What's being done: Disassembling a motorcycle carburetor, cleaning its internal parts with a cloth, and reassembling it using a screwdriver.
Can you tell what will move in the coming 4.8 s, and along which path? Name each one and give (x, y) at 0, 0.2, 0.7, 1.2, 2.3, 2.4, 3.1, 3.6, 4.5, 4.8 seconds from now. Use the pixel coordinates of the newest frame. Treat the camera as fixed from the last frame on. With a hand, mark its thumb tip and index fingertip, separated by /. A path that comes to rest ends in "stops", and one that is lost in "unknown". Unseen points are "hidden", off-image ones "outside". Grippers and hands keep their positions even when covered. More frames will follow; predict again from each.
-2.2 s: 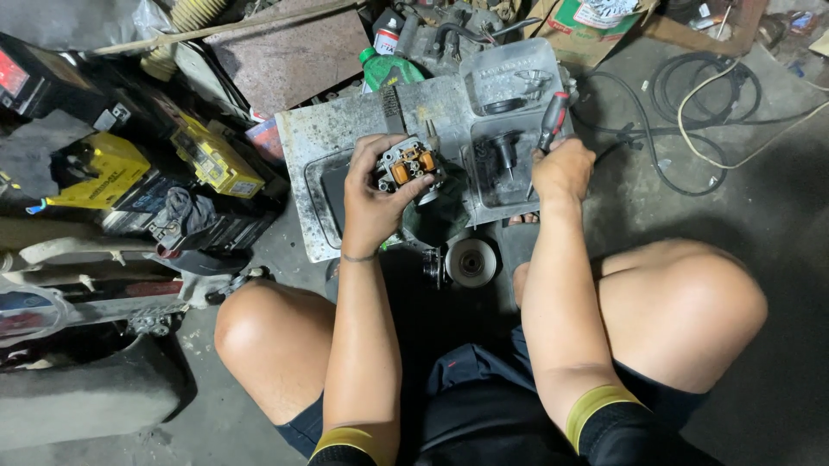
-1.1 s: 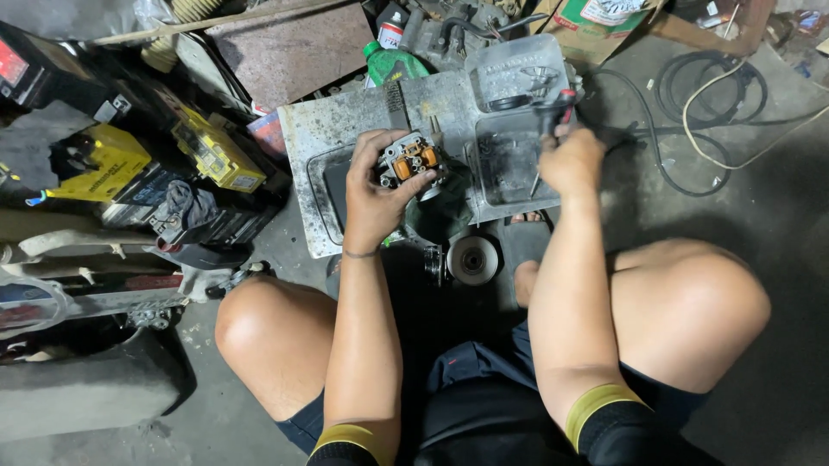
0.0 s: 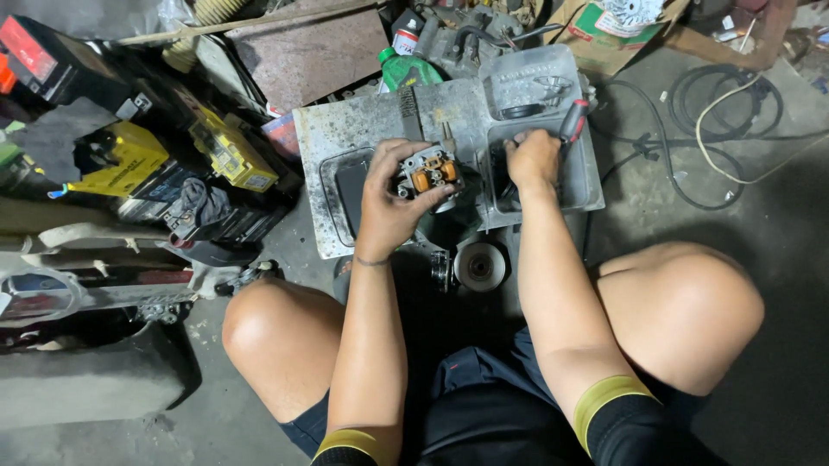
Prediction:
metal carburetor with orange floats: (430, 175) (431, 176) (426, 176) (427, 181) (432, 203) (432, 204) (433, 212) stops
left hand: (455, 188)/(427, 145) (454, 190)/(428, 146) (451, 190)/(425, 145) (452, 195)/(428, 149) (451, 226)/(434, 163) (451, 227)/(434, 165) (455, 241)/(436, 185) (452, 237)/(441, 193) stops
right hand: (511, 145)/(519, 140) (510, 145)/(518, 144) (520, 141)/(531, 139) (469, 136)/(454, 122) (458, 184)/(447, 164) (459, 184)/(447, 162) (456, 197)/(444, 179) (455, 192)/(447, 174) (463, 201)/(452, 178) (465, 200)/(451, 169)

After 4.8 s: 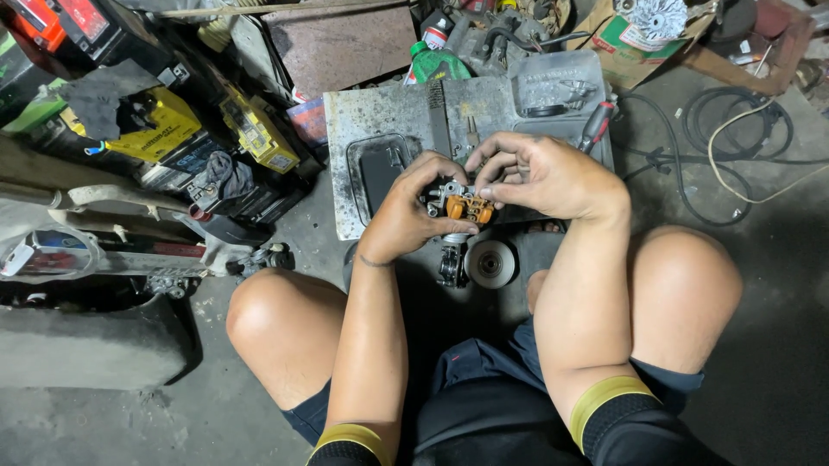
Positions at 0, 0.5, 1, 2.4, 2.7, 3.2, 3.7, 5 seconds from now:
left hand: (477, 230)/(464, 185) (478, 230)/(461, 181) (479, 230)/(460, 178) (479, 236)/(460, 178) (477, 233)/(458, 177) (474, 223)/(451, 170) stops
right hand: (489, 194)/(478, 163) (479, 196)/(471, 162) (476, 193)/(467, 165) (479, 204)/(467, 179) (478, 185)/(471, 174) (479, 198)/(476, 190) (482, 191)/(475, 185) (472, 191)/(461, 184)

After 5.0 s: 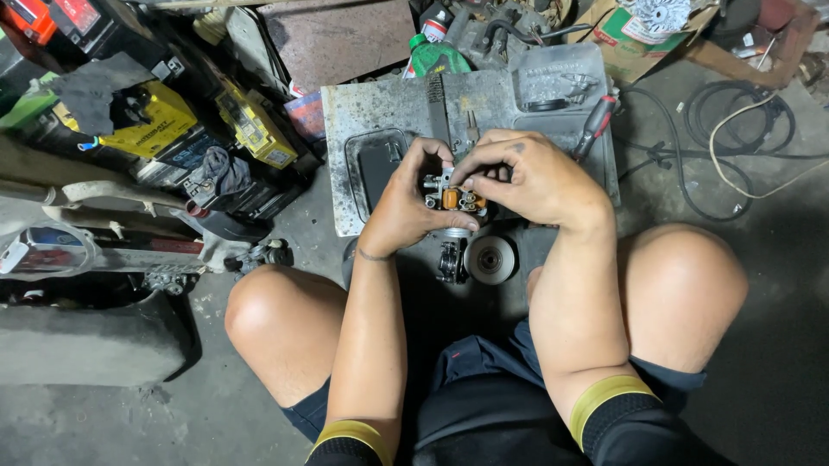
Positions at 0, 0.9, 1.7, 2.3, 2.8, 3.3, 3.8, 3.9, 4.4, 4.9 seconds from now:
left hand: (480, 226)/(449, 160) (479, 225)/(446, 161) (479, 232)/(462, 174) (480, 232)/(451, 168) (476, 207)/(449, 167) (444, 178)/(443, 163) (442, 178)/(438, 160) (441, 179)/(437, 160) (444, 179)/(433, 156) (439, 174)/(421, 156)
right hand: (473, 187)/(462, 180) (476, 179)/(470, 160) (472, 187)/(474, 167) (471, 185)/(472, 167) (469, 189)/(468, 171) (464, 185)/(460, 169) (463, 184)/(457, 168) (462, 185)/(454, 169) (470, 170)/(456, 167) (462, 172)/(456, 152)

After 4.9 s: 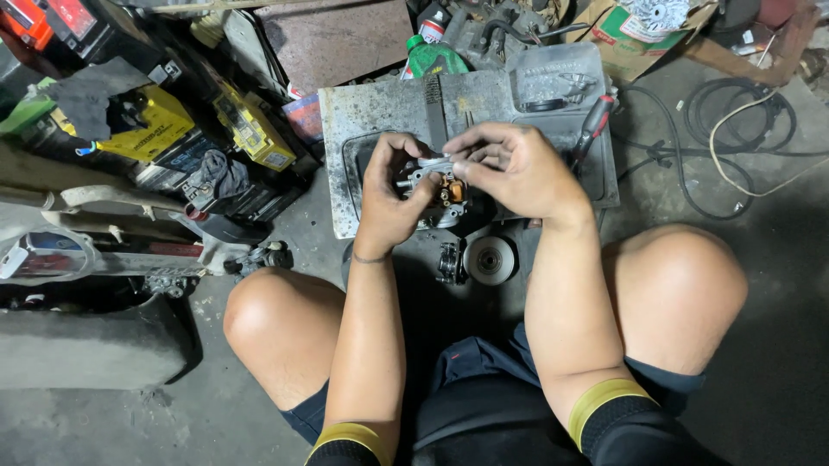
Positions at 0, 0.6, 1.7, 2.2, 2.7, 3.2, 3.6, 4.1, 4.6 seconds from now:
metal carburetor with orange floats: (438, 189) (423, 176) (425, 175) (422, 174) (409, 174) stops
dark green cloth: hidden (473, 196) (473, 196) (464, 198) (470, 184) (575, 104) (568, 91) (509, 85) (496, 65)
left hand: (434, 175)/(415, 157) (413, 160)/(389, 148) (414, 156)/(391, 138) (406, 154)/(383, 137) (393, 152)/(367, 138) (398, 157)/(379, 137) stops
right hand: (457, 172)/(451, 152) (546, 141)/(563, 133) (555, 156)/(554, 154) (469, 194)/(469, 156) (501, 153)/(506, 139) (639, 84)/(674, 67) (599, 81)/(626, 67) (534, 85)/(551, 67) (523, 72)/(538, 56)

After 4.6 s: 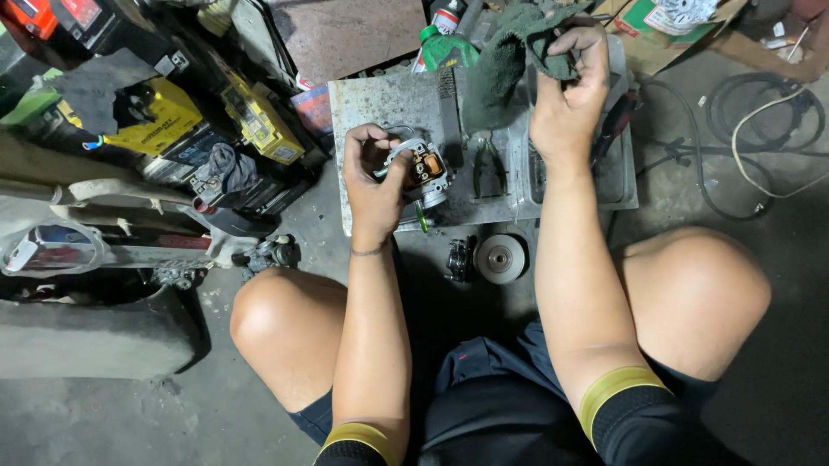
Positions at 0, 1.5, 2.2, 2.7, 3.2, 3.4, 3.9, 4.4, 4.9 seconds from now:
metal carburetor with orange floats: (420, 170) (422, 171) (420, 170) (425, 172) (421, 175) (422, 174) (438, 184) stops
dark green cloth: (510, 62) (488, 103) stops
left hand: (406, 158)/(385, 137) (410, 149)/(383, 136) (407, 150)/(381, 132) (413, 150)/(387, 131) (414, 155)/(387, 132) (414, 155)/(387, 131) (435, 162)/(410, 138) (442, 166)/(417, 139) (442, 167)/(418, 140)
right hand: (538, 67)/(554, 51) (507, 128)/(504, 102) (507, 193)/(509, 178) (509, 160)/(503, 155) (499, 164)/(497, 164) (509, 164)/(506, 164) (480, 147)/(479, 138) (454, 167)/(454, 165) (462, 173)/(458, 172)

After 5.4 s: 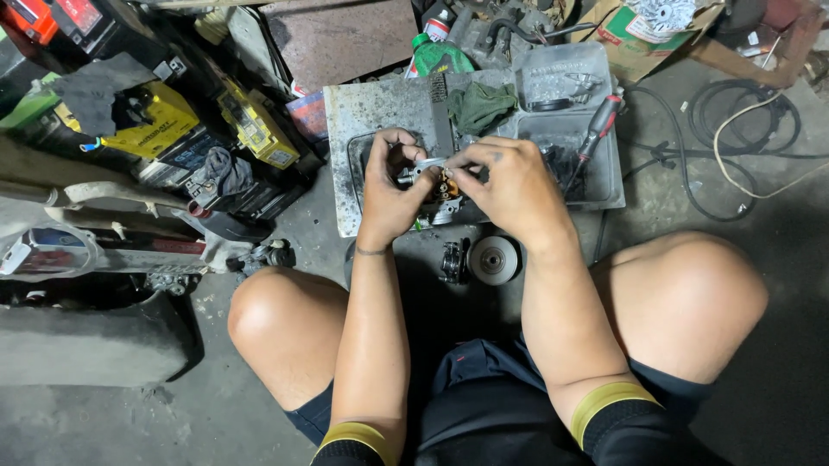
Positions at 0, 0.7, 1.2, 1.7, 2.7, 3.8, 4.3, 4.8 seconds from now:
metal carburetor with orange floats: (437, 189) (439, 188) (447, 188) (454, 194) (452, 204) stops
red and black screwdriver: (595, 135) (595, 135) (595, 135) (602, 130) (442, 137) (445, 130) (433, 131) (435, 134)
left hand: (437, 168)/(412, 141) (436, 168)/(413, 142) (441, 166)/(422, 140) (453, 171)/(441, 146) (451, 193)/(439, 125) (445, 189)/(420, 113) (444, 185)/(411, 107) (452, 188)/(424, 112)
right hand: (460, 172)/(455, 170) (532, 130)/(533, 116) (578, 158)/(599, 162) (574, 160)/(578, 161) (491, 150)/(483, 146) (502, 111)/(507, 105) (478, 144)/(487, 133) (479, 157)/(482, 155)

